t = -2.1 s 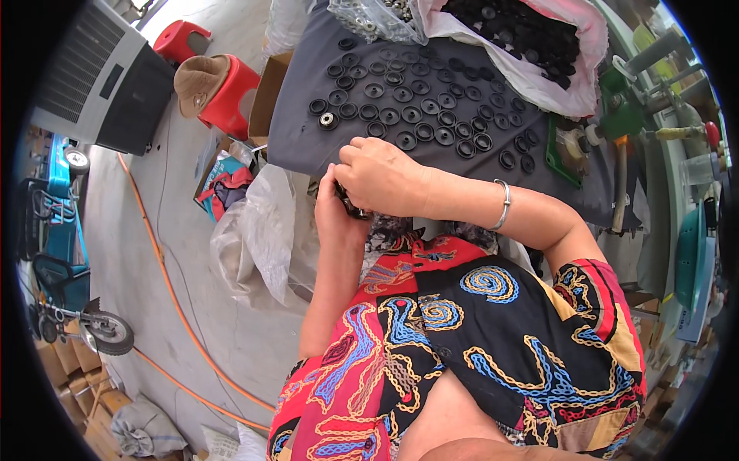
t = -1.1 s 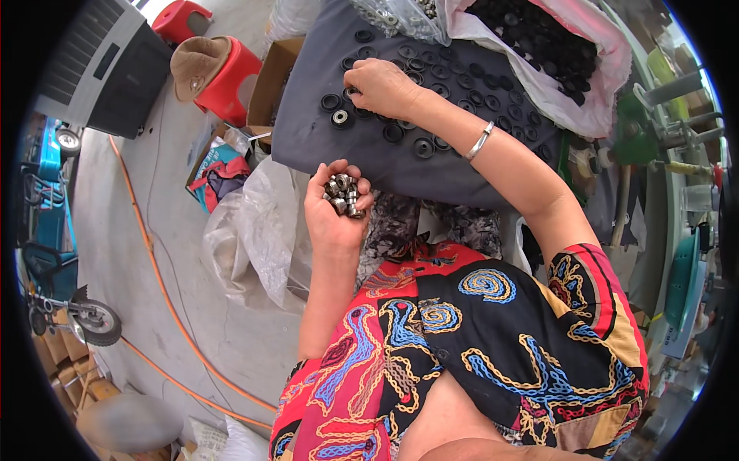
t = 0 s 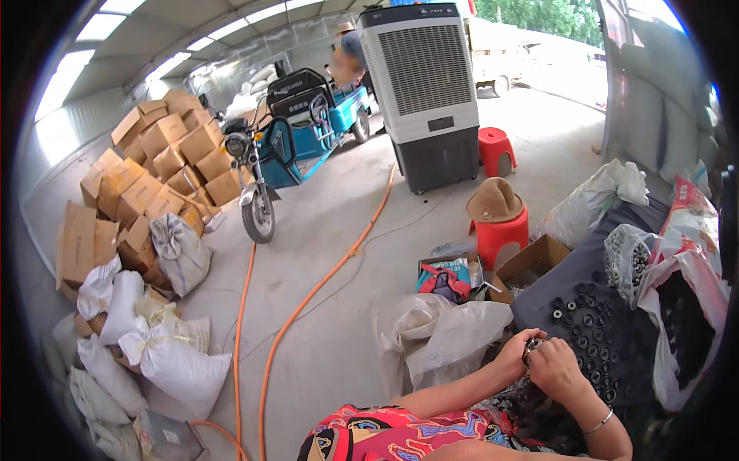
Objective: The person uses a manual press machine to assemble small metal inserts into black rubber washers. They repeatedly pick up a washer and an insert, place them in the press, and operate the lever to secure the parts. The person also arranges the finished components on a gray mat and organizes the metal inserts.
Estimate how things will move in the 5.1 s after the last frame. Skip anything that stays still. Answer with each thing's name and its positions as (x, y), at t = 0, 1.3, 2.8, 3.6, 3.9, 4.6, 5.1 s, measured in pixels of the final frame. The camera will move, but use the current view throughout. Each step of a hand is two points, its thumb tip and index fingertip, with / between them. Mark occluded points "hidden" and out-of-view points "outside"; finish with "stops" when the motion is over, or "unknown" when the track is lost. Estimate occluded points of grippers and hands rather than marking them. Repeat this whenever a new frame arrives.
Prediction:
right hand: (536, 365)/(537, 358) (591, 303)/(592, 296) (543, 368)/(548, 359) (549, 355)/(557, 345) (591, 294)/(593, 289) (590, 291)/(592, 286) (548, 351)/(552, 342)

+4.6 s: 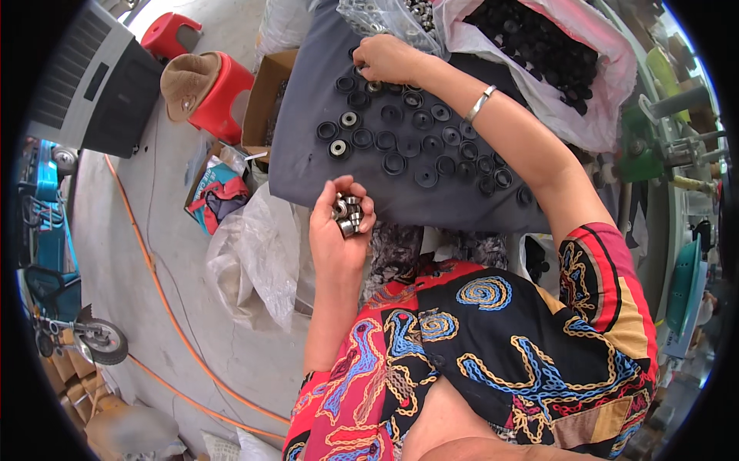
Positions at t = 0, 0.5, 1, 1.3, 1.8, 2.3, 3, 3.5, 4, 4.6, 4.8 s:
handful of metal inserts: (348, 214) (362, 204) (380, 210) (385, 216) (362, 213) (362, 208) (397, 219) (394, 219) (370, 214) (387, 216) (402, 226)
round silver metal insert: hidden hidden hidden (387, 189) (392, 106) stops
round silver metal insert: hidden hidden hidden hidden hidden hidden hidden (405, 187) (404, 138) stops
left hand: (325, 182)/(344, 177) (338, 171)/(360, 172) (364, 177)/(381, 180) (372, 176)/(385, 184) (345, 179)/(364, 175) (334, 173)/(366, 166) (381, 181)/(401, 191) (382, 183)/(400, 191) (354, 180)/(376, 181) (363, 179)/(390, 183) (390, 188)/(409, 195)
right hand: (364, 73)/(362, 66) (372, 192)/(366, 178) (384, 178)/(385, 174) (394, 193)/(390, 183) (390, 111)/(389, 99) (389, 115)/(393, 108) (399, 188)/(402, 188) (409, 190)/(403, 176) (408, 144)/(403, 131) (394, 208)/(397, 200) (412, 219)/(410, 206)

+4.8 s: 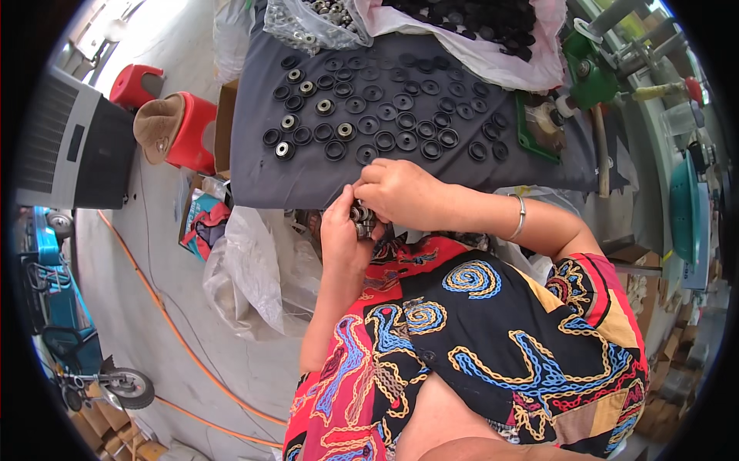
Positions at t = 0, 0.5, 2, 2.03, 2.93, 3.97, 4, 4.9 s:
handful of metal inserts: (364, 220) (369, 221) (363, 219) (365, 220) (342, 208) (355, 214) (353, 214) (340, 216)
round silver metal insert: hidden (369, 196) (367, 155) stops
round silver metal insert: hidden hidden hidden hidden hidden (370, 110) (372, 95) (371, 73)
left hand: (343, 184)/(363, 188) (355, 181)/(367, 197) (331, 179)/(363, 181) (332, 180)/(364, 183) (308, 181)/(341, 173) (331, 178)/(361, 174) (326, 178)/(357, 173) (311, 182)/(342, 175)
right hand: (372, 210)/(367, 198) (378, 195)/(374, 188) (368, 209)/(365, 198) (370, 210)/(366, 199) (359, 109)/(359, 99) (377, 122)/(370, 112) (378, 99)/(372, 89) (370, 77)/(370, 68)

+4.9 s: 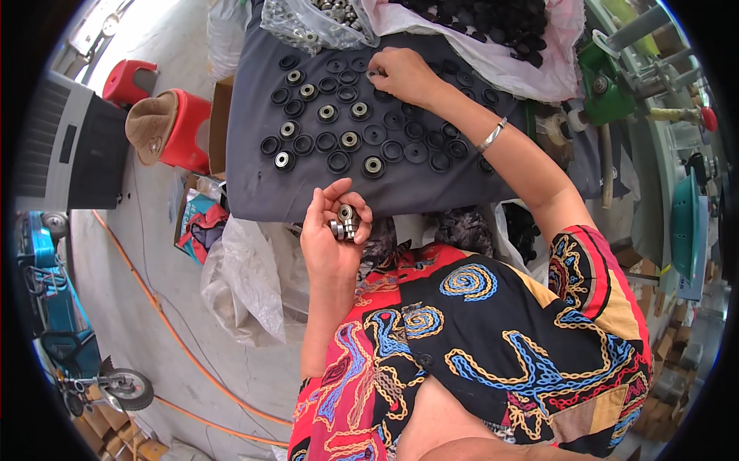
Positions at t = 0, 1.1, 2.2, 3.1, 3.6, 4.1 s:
round silver metal insert: hidden hidden hidden hidden (349, 139) (335, 59)
left hand: (314, 189)/(345, 181) (321, 187)/(352, 179) (331, 184)/(365, 180) (351, 178)/(373, 198) (340, 184)/(360, 190) (324, 190)/(340, 192)
right hand: (373, 78)/(373, 68) (376, 80)/(380, 74) (365, 226)/(354, 216) (368, 203)/(354, 186) (359, 143)/(346, 132) (340, 67)/(335, 56)

